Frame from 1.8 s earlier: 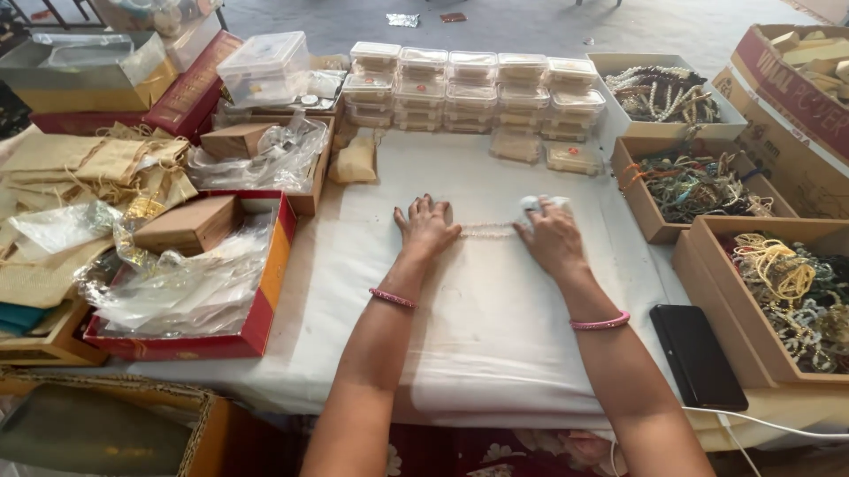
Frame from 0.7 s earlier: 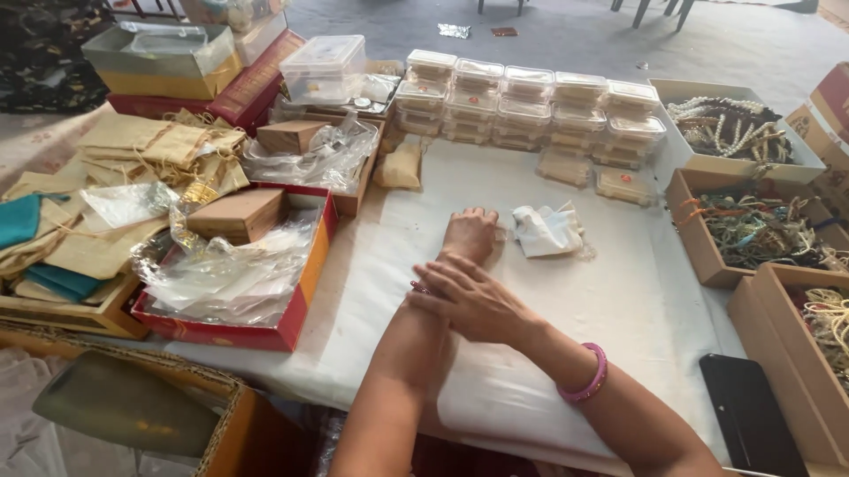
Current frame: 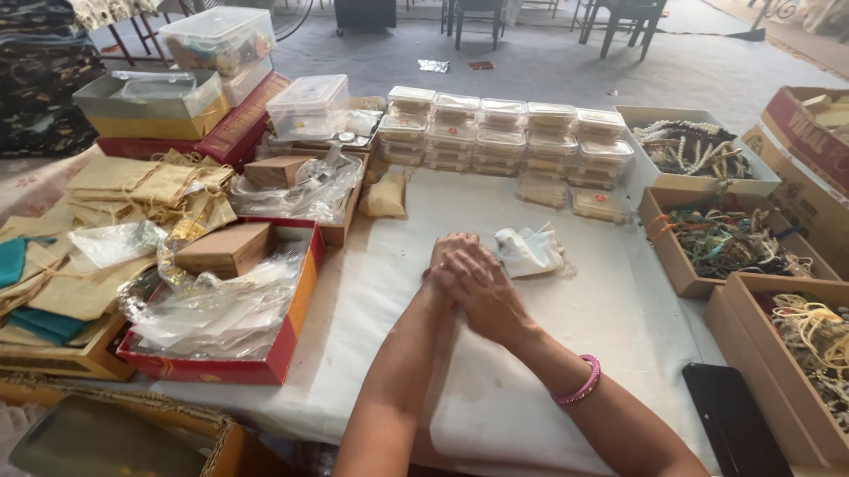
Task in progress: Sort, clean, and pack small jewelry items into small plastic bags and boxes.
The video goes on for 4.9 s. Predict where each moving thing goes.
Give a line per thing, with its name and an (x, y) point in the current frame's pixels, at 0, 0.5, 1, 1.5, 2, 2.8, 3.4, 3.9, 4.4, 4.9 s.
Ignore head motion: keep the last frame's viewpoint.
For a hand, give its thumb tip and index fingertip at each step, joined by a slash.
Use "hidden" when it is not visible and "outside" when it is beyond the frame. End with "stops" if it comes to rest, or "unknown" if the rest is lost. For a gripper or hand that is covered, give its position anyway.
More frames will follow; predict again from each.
white wiping cloth: (531, 252) (561, 246) (525, 242) (540, 225) (603, 235) (602, 251) stops
pale bead necklace: (499, 262) (507, 264) (495, 261) (507, 262) (524, 263) (505, 245) (511, 257) (501, 245) (513, 262) (501, 247)
left hand: (479, 263)/(471, 251) (476, 260)/(473, 244) (478, 256)/(473, 249) (481, 255)/(471, 247) (479, 254)/(474, 250) (498, 224)/(507, 234) (503, 227)/(511, 253) (494, 227)/(501, 230) (512, 239)/(510, 260) (492, 224)/(500, 224)
right hand: (459, 295)/(441, 268) (535, 257)/(543, 251) (496, 266)/(509, 242) (535, 248)/(527, 230) (591, 249)/(593, 231) (514, 244)/(524, 246) (519, 246)/(527, 246) (506, 258)/(520, 236) (525, 246)/(530, 242) (505, 263)/(512, 254)

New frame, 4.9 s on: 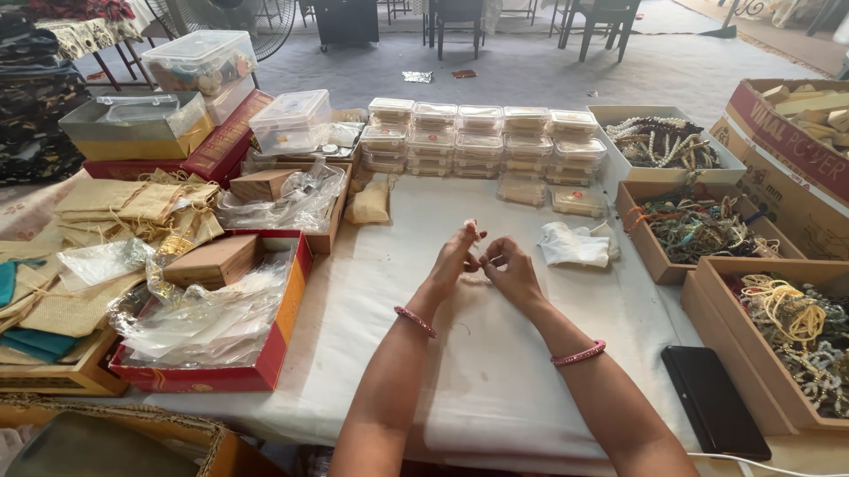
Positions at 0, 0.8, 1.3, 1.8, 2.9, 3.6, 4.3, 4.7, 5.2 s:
pale bead necklace: (479, 248) (491, 238) (472, 240) (493, 251) (502, 263) (496, 262) (497, 266) (499, 263) (499, 258)
left hand: (467, 225)/(477, 225) (464, 214)/(502, 225) (476, 250)/(473, 227) (487, 244)/(491, 255) (496, 264)/(491, 266) (486, 257)/(482, 246) (491, 260)/(496, 250) (502, 271)/(502, 251) (499, 263)/(499, 245)
right hand: (483, 263)/(490, 253) (491, 258)/(499, 243) (484, 262)/(480, 253) (494, 249)/(497, 244) (513, 240)/(486, 252) stops

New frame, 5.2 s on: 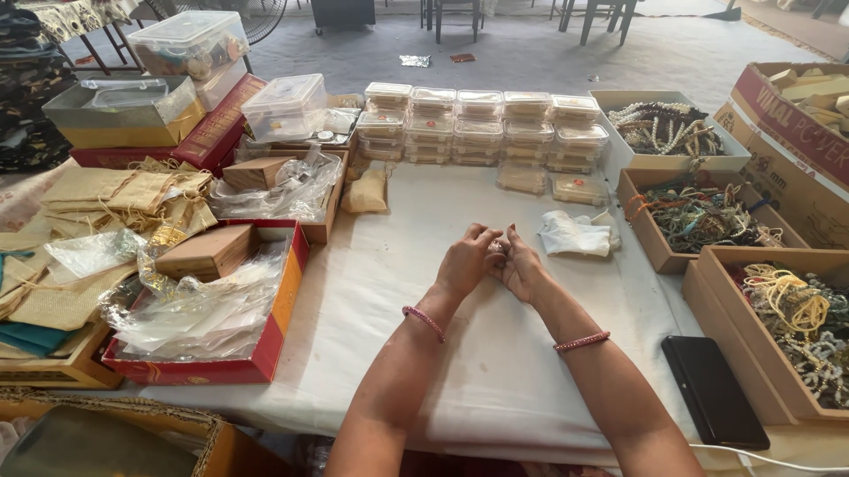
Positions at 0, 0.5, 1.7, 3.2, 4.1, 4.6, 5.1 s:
left hand: (498, 253)/(498, 234) (498, 262)/(505, 229) (260, 263)/(236, 236) (480, 238)/(472, 215) (485, 241)/(478, 240) stops
right hand: (514, 225)/(491, 242) (514, 224)/(490, 240) (499, 227)/(475, 241) (494, 240)/(486, 241) (481, 250)/(478, 251) stops

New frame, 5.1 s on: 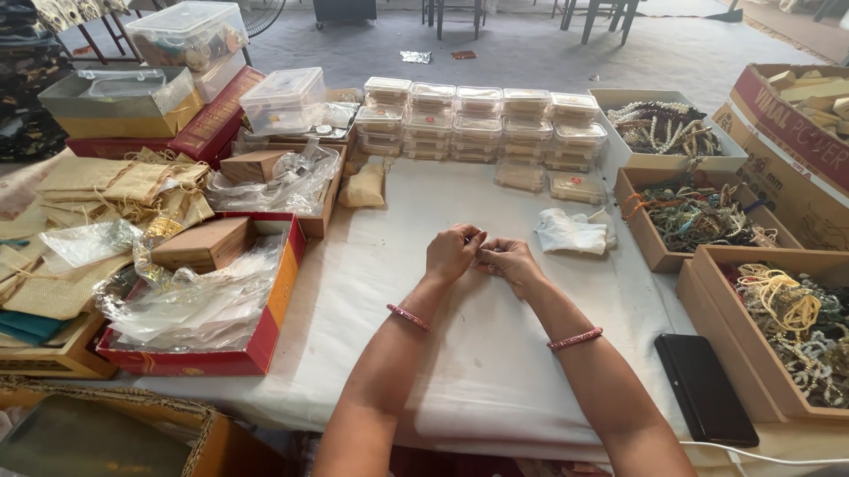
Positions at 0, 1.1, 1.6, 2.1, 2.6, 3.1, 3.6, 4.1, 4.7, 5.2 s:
pale bead necklace: hidden hidden hidden (509, 232) (486, 242) (480, 239) (485, 242) (491, 235) (492, 231) (496, 229)
small clear plastic bag: (480, 245) (484, 248) (489, 250) (492, 253) (486, 239) (480, 237) (486, 239) (492, 230) (491, 226) (498, 221)
left hand: (484, 233)/(479, 236) (498, 267)/(484, 222) (486, 266)/(487, 238) (498, 257)/(492, 238) (496, 250)/(483, 226) (486, 239)/(480, 220) (491, 239)/(483, 217) (501, 249)/(484, 208) (489, 239)/(484, 215) (483, 234)/(485, 217)
right hand: (477, 250)/(478, 251) (486, 245)/(490, 243) (485, 249)/(490, 245) (516, 213)/(505, 213) (520, 220)/(500, 209) (499, 225)/(485, 231) (482, 241)/(487, 238) (507, 221)/(507, 219) (500, 222)/(501, 221) (489, 233)/(490, 231)

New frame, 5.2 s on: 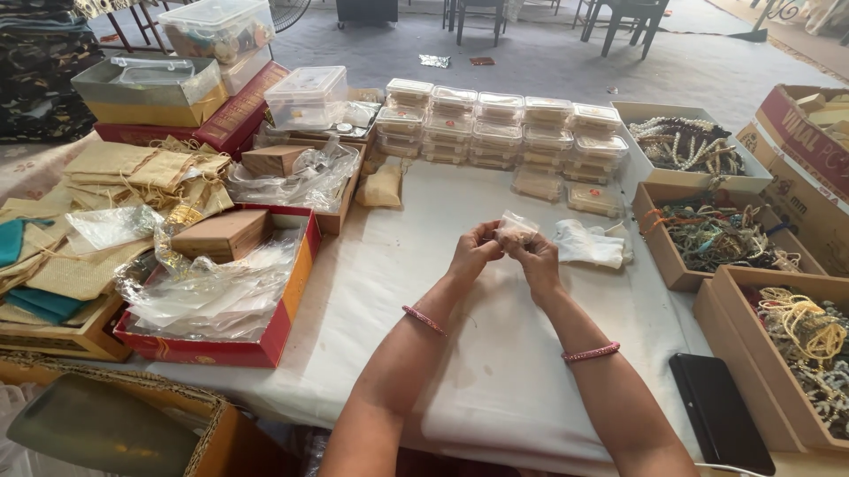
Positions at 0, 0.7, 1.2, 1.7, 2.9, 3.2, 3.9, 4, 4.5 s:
pale bead necklace: (513, 236) (513, 239) (516, 255) (508, 251) (518, 257) (516, 257) (528, 251) (527, 253) (509, 259)
small clear plastic bag: (516, 228) (513, 234) (519, 245) (510, 242) (520, 250) (519, 249) (530, 247) (528, 249) (508, 255)
beige drawstring pouch: hidden hidden hidden hidden (157, 150) (332, 119) (492, 223) (487, 228) (487, 228)
left hand: (500, 240)/(504, 223) (501, 234)/(501, 231) (479, 211)/(475, 204) (308, 141)/(283, 126) (202, 164)/(172, 170) (352, 135)/(337, 127) (506, 264)/(505, 239) (506, 270)/(503, 250) (493, 242)/(489, 242)
right hand: (507, 239)/(507, 238) (505, 245)/(507, 234) (511, 250)/(514, 248) (503, 254)/(503, 246) (513, 259)/(510, 252) (512, 258)/(511, 253) (525, 244)/(547, 218) (525, 244)/(541, 223) (517, 251)/(518, 247)

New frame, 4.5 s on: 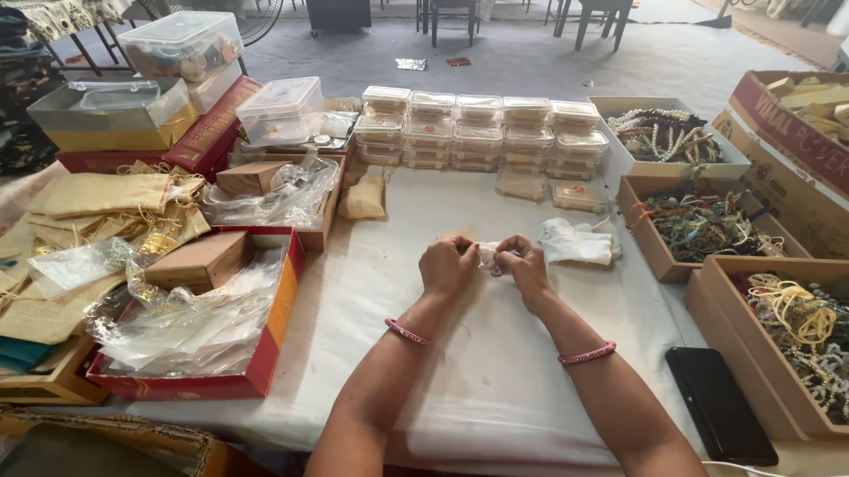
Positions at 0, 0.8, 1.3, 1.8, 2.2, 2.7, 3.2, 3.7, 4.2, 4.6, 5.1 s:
beige drawstring pouch: (464, 236) (456, 235) (455, 232) (462, 236) (452, 233) (474, 240) (474, 237) (481, 238) stops
left hand: (475, 245)/(471, 246) (471, 258)/(478, 238) (469, 263)/(479, 242) (462, 247)/(461, 237) (463, 246)/(466, 241) (462, 252)/(462, 237) (464, 253)/(465, 241) (475, 258)/(469, 233) (476, 268)/(463, 227) (472, 264)/(470, 237) (468, 260)/(470, 237)
right hand: (499, 252)/(500, 249) (481, 262)/(488, 253) (476, 271)/(473, 252) (466, 279)/(466, 257) (463, 279)/(465, 250) (473, 268)/(477, 254) (475, 260)/(475, 251) (484, 254)/(488, 246) (484, 264)/(483, 250) stops

